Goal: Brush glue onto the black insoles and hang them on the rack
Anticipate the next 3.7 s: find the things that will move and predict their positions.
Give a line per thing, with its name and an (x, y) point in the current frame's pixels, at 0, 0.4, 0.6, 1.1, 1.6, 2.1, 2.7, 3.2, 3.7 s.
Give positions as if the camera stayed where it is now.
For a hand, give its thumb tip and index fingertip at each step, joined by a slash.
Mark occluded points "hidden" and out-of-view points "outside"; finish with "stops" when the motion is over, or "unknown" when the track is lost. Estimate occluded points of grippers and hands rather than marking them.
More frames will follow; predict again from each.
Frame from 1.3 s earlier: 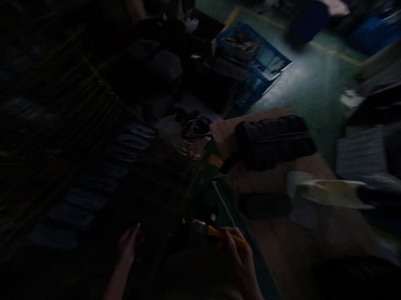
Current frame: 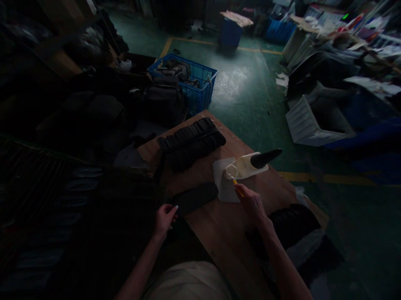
yellow-handled glue brush: (237, 187) (243, 185) (242, 187) (200, 214) (216, 209) (201, 213) (182, 212) (221, 205) (211, 205)
right hand: (237, 190)/(235, 186) (248, 184)/(245, 183) (250, 189)/(246, 189) (203, 219)/(202, 213) (216, 212)/(216, 207) (202, 215)/(202, 210) (181, 218)/(180, 213) (218, 209)/(219, 204) (211, 210)/(210, 205)

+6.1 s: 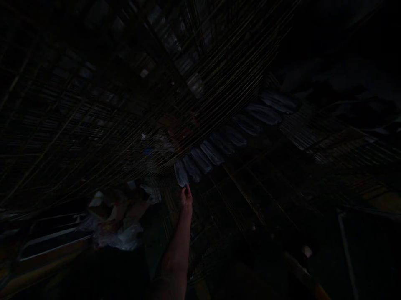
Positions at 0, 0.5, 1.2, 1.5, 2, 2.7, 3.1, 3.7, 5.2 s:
left hand: (189, 183)/(188, 183) (191, 183)/(192, 183) (389, 295)/(359, 281) unknown

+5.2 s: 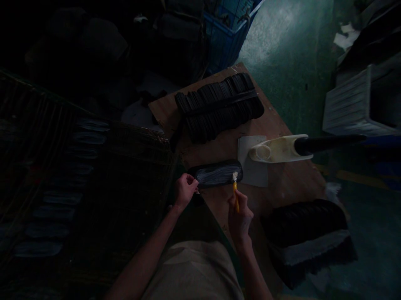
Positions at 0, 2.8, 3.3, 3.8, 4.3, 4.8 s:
yellow-handled glue brush: (236, 192) hidden hidden (140, 227) (223, 206) (222, 189)
black insole: (216, 174) (15, 276) (30, 261) stops
left hand: (196, 180)/(194, 180) (42, 274)/(37, 280) (44, 266)/(45, 265) (70, 257)/(66, 260) (190, 188)/(188, 190) (197, 177)/(194, 179)

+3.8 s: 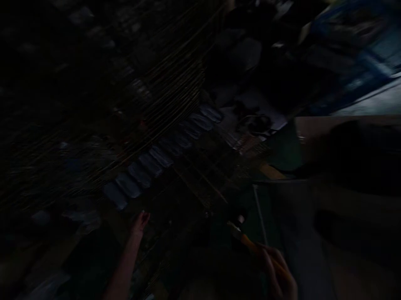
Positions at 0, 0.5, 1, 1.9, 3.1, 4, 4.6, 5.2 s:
yellow-handled glue brush: (256, 248) outside outside outside outside outside outside outside
black insole: (354, 233) (354, 233) (356, 236) (355, 241) (361, 244) (364, 246) stops
left hand: (145, 211)/(143, 212) (326, 241)/(315, 239) (319, 225)/(313, 225) (320, 227)/(318, 224) (321, 226)/(318, 226) (322, 227)/(320, 227) (324, 228)/(321, 228) (326, 229)/(324, 229)
right hand: (266, 255)/(260, 248) outside outside outside outside outside outside outside

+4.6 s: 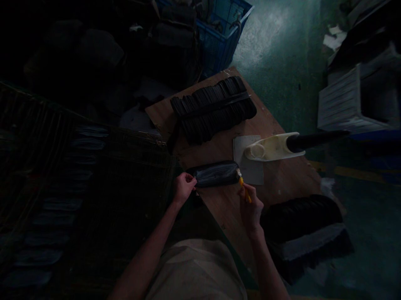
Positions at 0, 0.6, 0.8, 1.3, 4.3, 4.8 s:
yellow-handled glue brush: (244, 186) (243, 187) (228, 186) (227, 179) hidden hidden
black insole: (214, 174) (215, 174) (216, 174) (216, 172) outside outside
left hand: (195, 178)/(193, 179) (195, 178)/(194, 179) (195, 178)/(193, 179) (195, 178)/(193, 180) outside/(35, 297) unknown
right hand: (243, 191)/(242, 187) (249, 189)/(245, 188) (234, 189)/(232, 185) (231, 188)/(228, 181) unknown

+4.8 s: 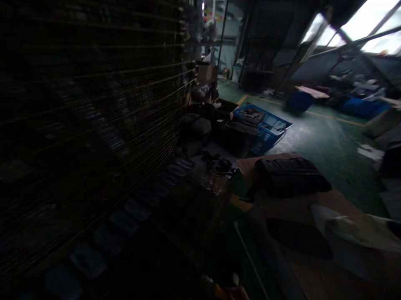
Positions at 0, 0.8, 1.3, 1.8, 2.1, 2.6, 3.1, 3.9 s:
yellow-handled glue brush: hidden outside outside (366, 239) (368, 247) (390, 253) (399, 270) (373, 266)

